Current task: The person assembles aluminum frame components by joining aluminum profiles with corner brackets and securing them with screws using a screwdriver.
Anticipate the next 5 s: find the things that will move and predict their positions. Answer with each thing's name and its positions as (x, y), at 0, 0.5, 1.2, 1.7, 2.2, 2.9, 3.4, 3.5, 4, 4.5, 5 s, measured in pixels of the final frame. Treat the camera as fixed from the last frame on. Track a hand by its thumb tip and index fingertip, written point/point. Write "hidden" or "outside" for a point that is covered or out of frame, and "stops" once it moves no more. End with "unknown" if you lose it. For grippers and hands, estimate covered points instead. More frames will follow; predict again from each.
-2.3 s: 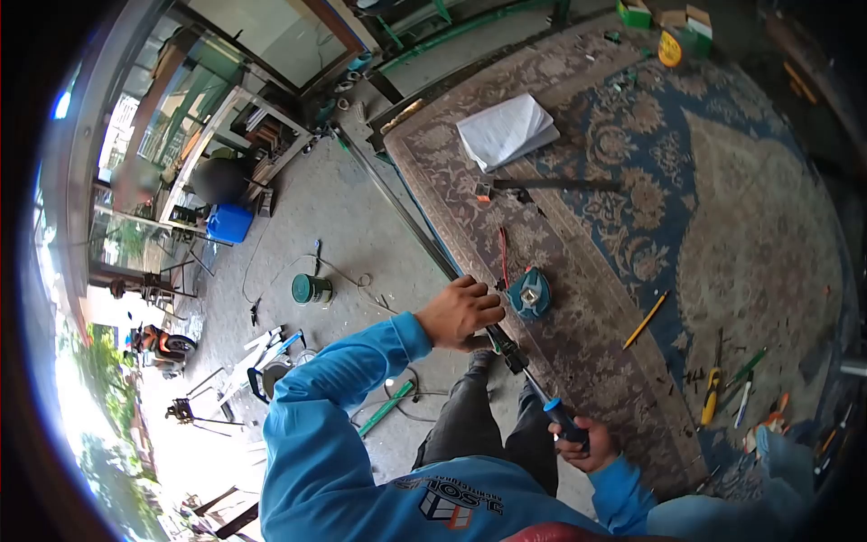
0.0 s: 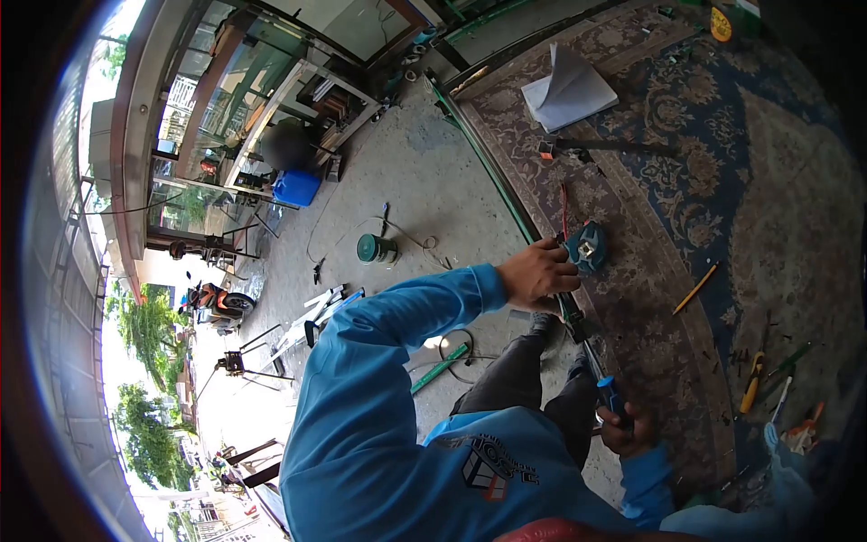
green-taped aluminum frame: (508, 201) (513, 201) (527, 210) (535, 210) (552, 229) (550, 224) (507, 221) (498, 209) (492, 201) (494, 199) (486, 200)
left hand: (553, 307)/(569, 285) (555, 310)/(569, 286) (549, 306)/(572, 283) (551, 307)/(573, 284) (567, 310)/(576, 286) (562, 307)/(577, 287) (559, 315)/(576, 281) (561, 318)/(580, 283) (559, 319)/(574, 282) (563, 318)/(586, 281) (560, 317)/(578, 282)
right hand: (608, 419)/(607, 386) (611, 421)/(602, 396) (608, 417)/(601, 379) (612, 414)/(600, 380) (611, 417)/(617, 374) (615, 416)/(603, 382) (601, 409)/(609, 381) (608, 399)/(614, 377) (628, 380)/(631, 366) (630, 381)/(630, 371) (624, 383)/(622, 377)

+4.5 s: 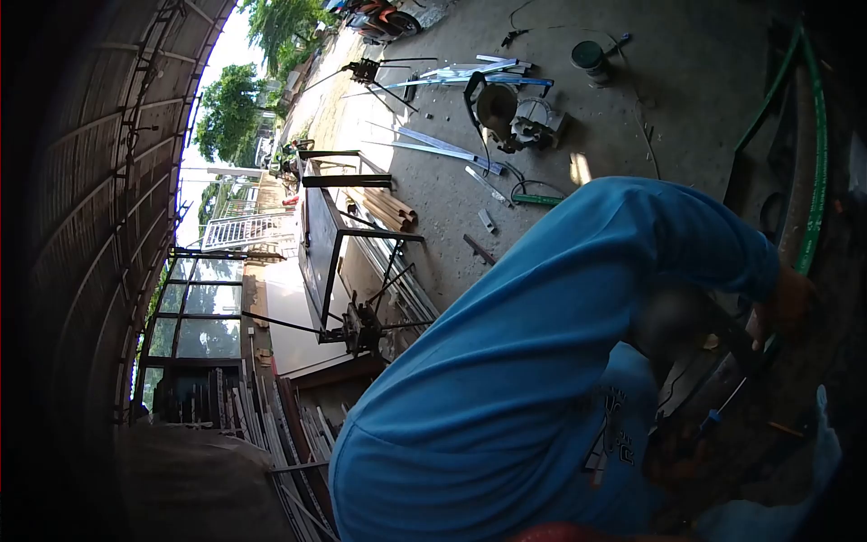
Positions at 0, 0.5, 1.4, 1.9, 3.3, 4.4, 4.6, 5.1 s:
blue-handled screwdriver: (713, 417) (713, 418) (706, 423) (709, 421) (712, 417) (713, 420) (712, 419) (699, 431)
green-taped aluminum frame: (816, 203) (814, 197) (811, 213) (812, 224) (819, 214) (813, 204) (816, 209) (817, 198)
left hand: (760, 349)/(793, 349) (760, 348)/(792, 343) (739, 386)/(775, 358) (741, 385)/(776, 356) (751, 380)/(784, 359) stops
right hand: (723, 439)/(727, 429) (720, 436)/(721, 426) (700, 449)/(691, 433) (701, 446)/(707, 419) (705, 437)/(715, 416) (691, 446)/(695, 418) (692, 439)/(709, 416) (681, 441)/(685, 430)

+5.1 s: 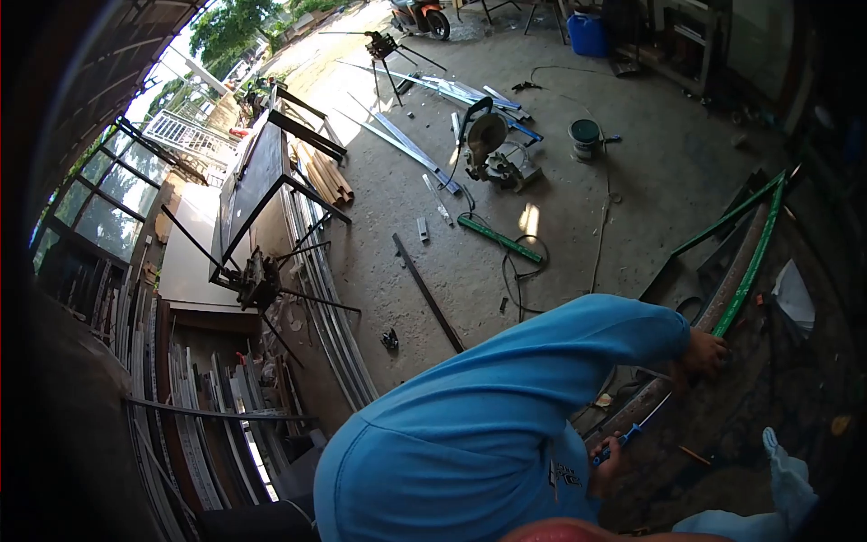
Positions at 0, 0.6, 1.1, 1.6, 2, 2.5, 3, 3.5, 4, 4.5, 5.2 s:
blue-handled screwdriver: (633, 432) (691, 474) hidden hidden hidden hidden hidden hidden hidden hidden hidden
green-taped aluminum frame: (752, 271) (750, 261) (727, 235) (661, 181) (612, 114) (559, 79) (585, 69) (611, 37) (588, 16) (569, 2) outside
left hand: (683, 390)/(709, 378) (681, 387)/(711, 372) (653, 366)/(687, 346) (603, 294)/(614, 240) (555, 192)/(571, 146) (488, 107)/(491, 88) (524, 81)/(512, 74) (557, 43)/(545, 37) (529, 29)/(514, 33) (468, 37)/(478, 44) (497, 25)/(504, 29)
right hand: (617, 439)/(618, 432) (674, 482)/(687, 488) (694, 421)/(702, 416) (673, 221)/(651, 217) (633, 118)/(624, 124) (637, 62)/(616, 59) (666, 59)/(653, 60) (686, 29)/(676, 29) (657, 6)/(649, 7) outside outside

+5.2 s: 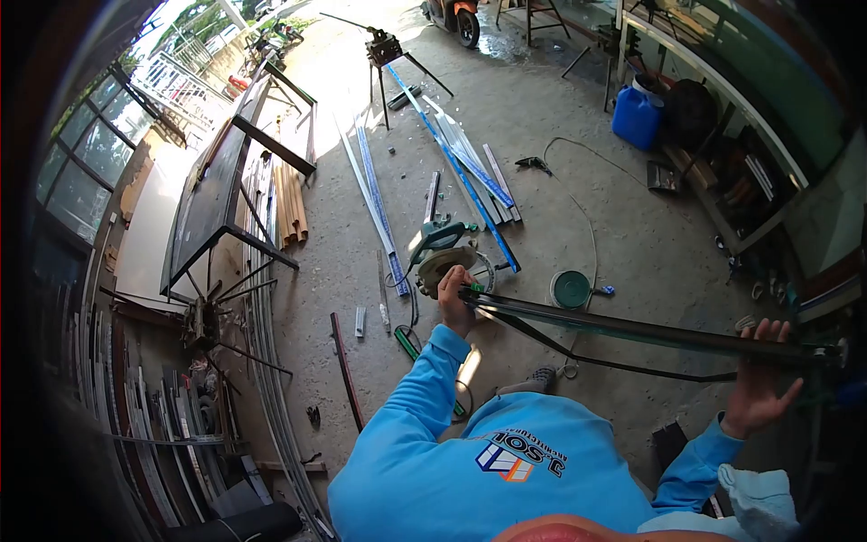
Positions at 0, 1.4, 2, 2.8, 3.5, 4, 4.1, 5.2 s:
green-taped aluminum frame: (637, 332) (665, 301) (632, 281) (736, 328) (839, 387) outside outside outside
left hand: (455, 269)/(466, 281) (602, 326)/(601, 311) (498, 297)/(498, 280) (630, 351)/(638, 330) (706, 337)/(711, 327) (699, 372)/(715, 368) (679, 414)/(698, 416) (534, 534)/(535, 534)
right hand: (791, 377)/(780, 321) (740, 327)/(716, 317) (758, 311)/(747, 301) (774, 367)/(778, 365) (785, 492)/(799, 457) outside outside outside

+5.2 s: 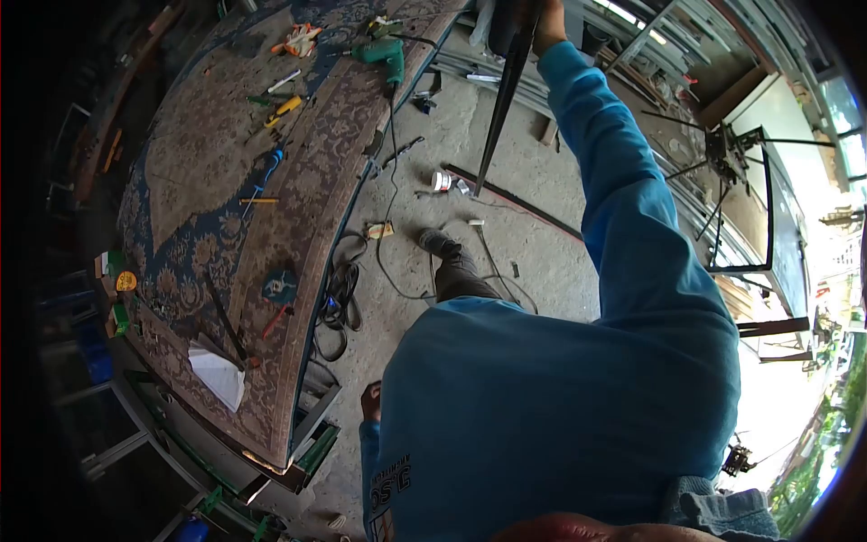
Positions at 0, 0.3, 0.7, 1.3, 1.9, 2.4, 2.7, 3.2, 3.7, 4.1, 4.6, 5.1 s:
blue-handled screwdriver: (270, 171) (270, 171) (270, 171) (270, 171) (270, 171) hidden hidden hidden hidden hidden (263, 183) (316, 224)
green-taped aluminum frame: (512, 68) (499, 70) (473, 74) (436, 64) (440, 9) stops
green-taped aluminum frame: (206, 475) (206, 475) (206, 475) (206, 475) (206, 475) (239, 461) (285, 503) outside outside (334, 524) (292, 392) (266, 388)
left hand: (386, 386)/(382, 380) (400, 380)/(400, 384) (400, 359)/(399, 364) (435, 404)/(435, 405) (458, 478)/(460, 475) (432, 529)/(439, 522) (433, 514)/(443, 504) outside outside outside (286, 434)/(287, 428) (272, 346)/(276, 336)
right hand: outside outside outside/(473, 4) (396, 97)/(394, 100) (268, 470)/(263, 467) (186, 453)/(190, 452) (209, 508)/(211, 505) outside outside (285, 496)/(288, 485) (263, 180)/(249, 178) (305, 214)/(292, 227)

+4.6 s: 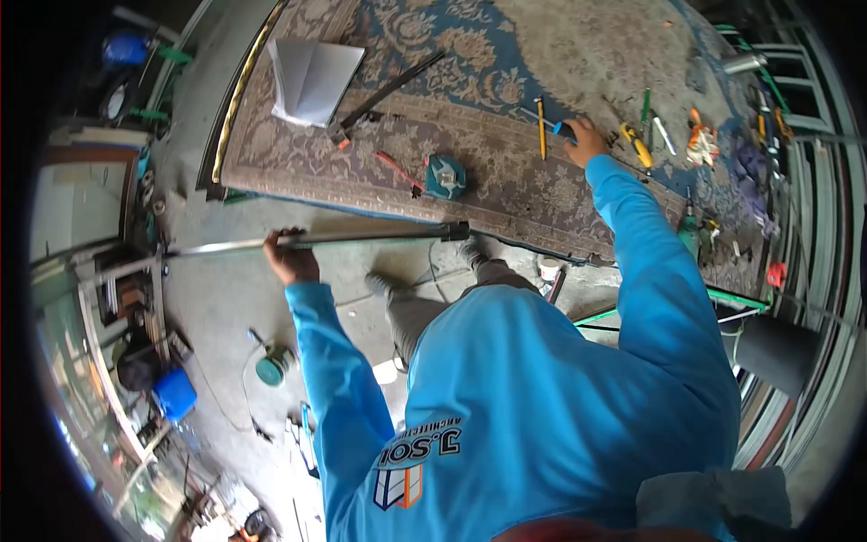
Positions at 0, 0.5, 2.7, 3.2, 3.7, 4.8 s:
blue-handled screwdriver: (559, 129) (531, 249) (459, 253) (462, 271) (447, 262) (447, 289)
green-taped aluminum frame: (325, 238) (333, 227) (245, 335) (247, 353) (258, 364) (271, 393)
left hand: (269, 234)/(277, 234) (380, 219)/(392, 217) (332, 263)/(336, 253) (325, 284)/(330, 270) (326, 292)/(333, 281) (318, 320)/(322, 303)
right hand: (567, 138)/(569, 118) (548, 257)/(532, 235) (488, 272)/(463, 263) (480, 287)/(454, 279) (478, 282)/(452, 283) (482, 309)/(445, 295)

